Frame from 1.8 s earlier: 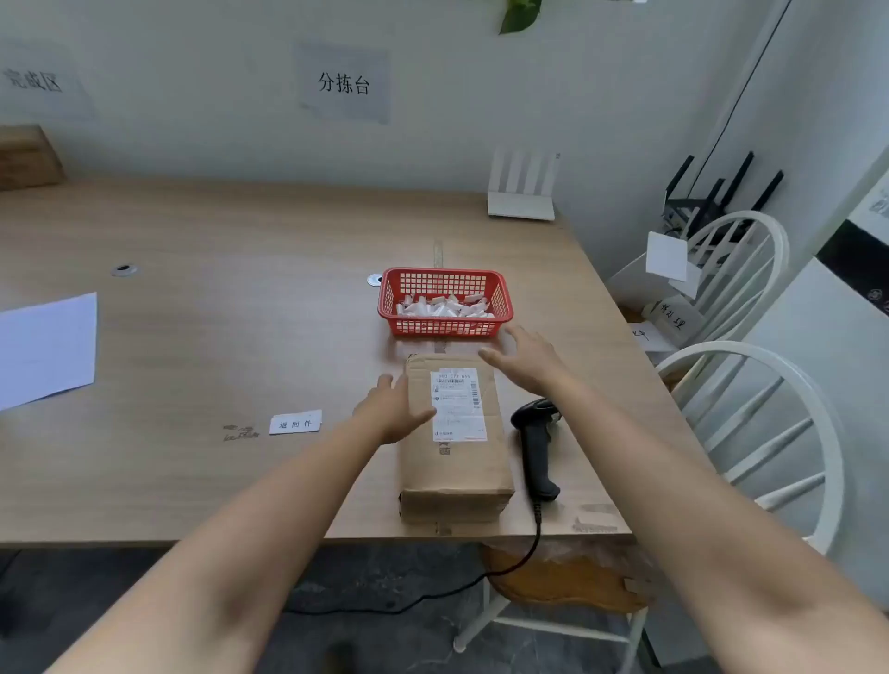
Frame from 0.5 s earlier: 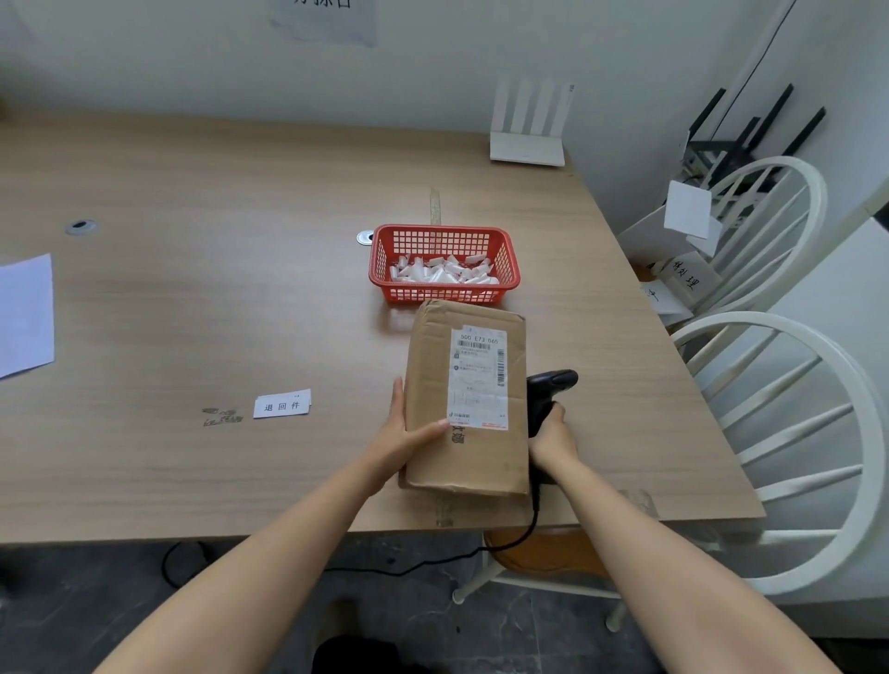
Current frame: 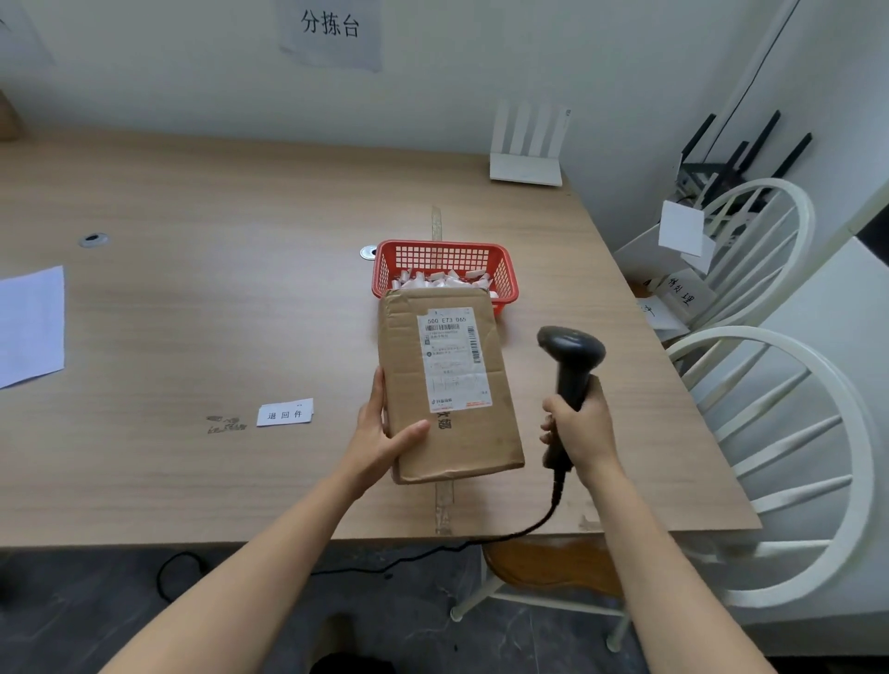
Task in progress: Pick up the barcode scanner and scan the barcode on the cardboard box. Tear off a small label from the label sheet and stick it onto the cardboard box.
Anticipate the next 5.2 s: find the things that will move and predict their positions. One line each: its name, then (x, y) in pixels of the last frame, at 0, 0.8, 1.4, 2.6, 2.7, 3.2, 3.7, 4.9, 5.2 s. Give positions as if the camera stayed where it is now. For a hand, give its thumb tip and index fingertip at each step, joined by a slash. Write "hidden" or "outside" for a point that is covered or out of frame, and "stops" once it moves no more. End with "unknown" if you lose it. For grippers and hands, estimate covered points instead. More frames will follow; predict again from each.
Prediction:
brown cardboard box: (447, 384) (441, 379) (437, 378) (442, 411) stops
black barcode scanner: (569, 389) (516, 402) (519, 401) (542, 417) (539, 417) (525, 425) stops
small white printed label: (285, 413) (285, 413) (285, 413) (285, 413) (285, 413) (285, 413) (301, 416) (309, 400) (311, 350)
left hand: (432, 421)/(387, 357) (440, 417)/(394, 352) (430, 415)/(387, 353) (430, 426)/(394, 375) (428, 423)/(392, 371) (322, 407)/(312, 391) (276, 416)/(276, 405) (273, 390)/(275, 386) (275, 346)/(276, 340)
right hand: (545, 397)/(554, 388) (484, 405)/(494, 401) (485, 404)/(496, 396) (522, 434)/(555, 418) (517, 435)/(551, 420) (517, 385)/(545, 377) (304, 412)/(311, 405) (314, 389)/(312, 391) (317, 331)/(311, 333)

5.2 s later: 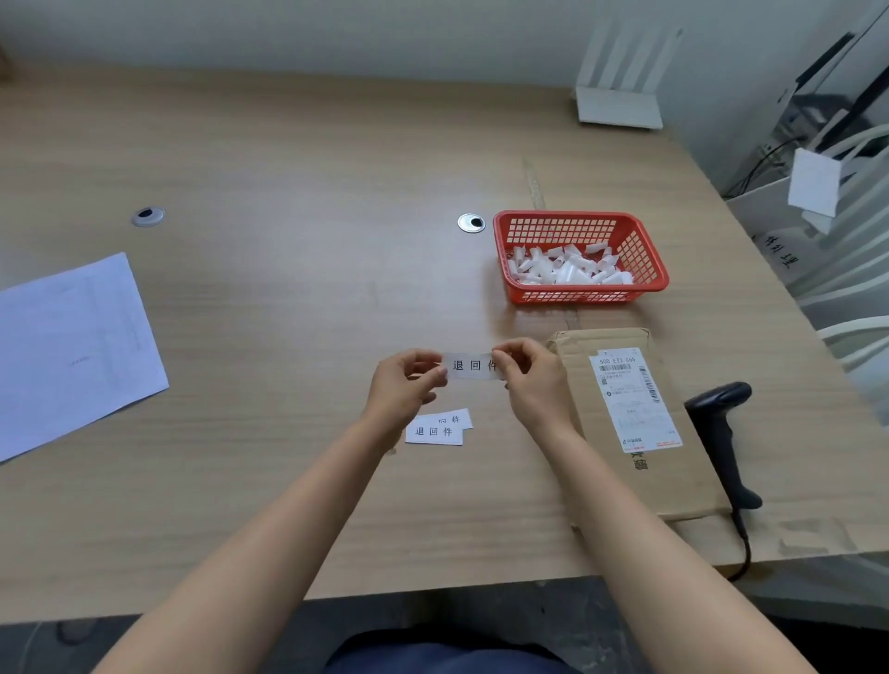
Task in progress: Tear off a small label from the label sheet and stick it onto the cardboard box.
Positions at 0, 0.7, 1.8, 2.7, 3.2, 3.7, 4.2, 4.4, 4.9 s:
small white printed label: (472, 366) (524, 313) (554, 307) (624, 303) (778, 269) (717, 307) (667, 310) (651, 322) (619, 350)
translucent label backing paper: hidden hidden hidden (599, 315) (632, 234) (602, 247) hidden hidden hidden
left hand: (442, 368)/(446, 362) (523, 318)/(528, 320) (571, 310)/(584, 318) (576, 307)/(593, 316) (622, 241)/(629, 246) (589, 248)/(591, 244) (664, 313)/(666, 313) (665, 334)/(673, 333) (619, 346)/(626, 351)
right hand: (495, 351)/(491, 354) (532, 329)/(531, 318) (578, 322)/(577, 306) (664, 298)/(658, 305) (826, 273)/(824, 270) (761, 303)/(760, 300) (685, 327)/(689, 313) (665, 350)/(668, 340) (662, 337)/(663, 338)

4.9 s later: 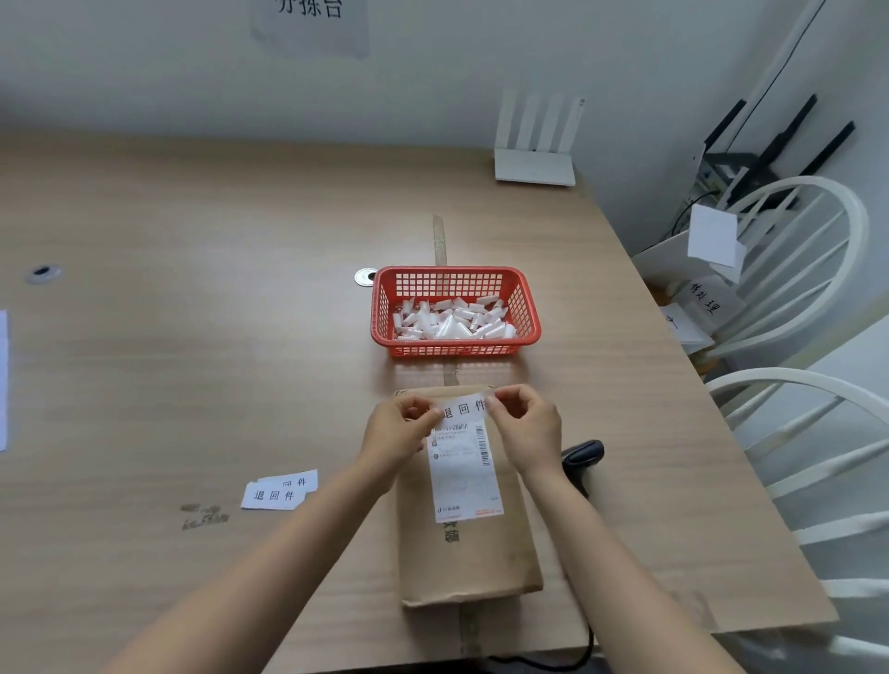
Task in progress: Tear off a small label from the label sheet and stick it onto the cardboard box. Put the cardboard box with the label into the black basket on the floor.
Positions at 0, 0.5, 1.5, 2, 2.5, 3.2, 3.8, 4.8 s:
brown cardboard box: (464, 495) (464, 495) (461, 496) (451, 496) (600, 548) outside outside outside
small white printed label: (464, 409) (451, 393) (449, 397) (460, 394) (668, 440) outside outside outside
left hand: (442, 407)/(443, 413) (434, 386)/(423, 382) (442, 527)/(406, 434) (416, 552)/(404, 425) (554, 623)/(571, 453) outside outside outside
right hand: (485, 397)/(488, 398) (467, 383)/(475, 386) (463, 518)/(484, 444) (437, 537)/(483, 460) (581, 611)/(672, 537) outside outside outside

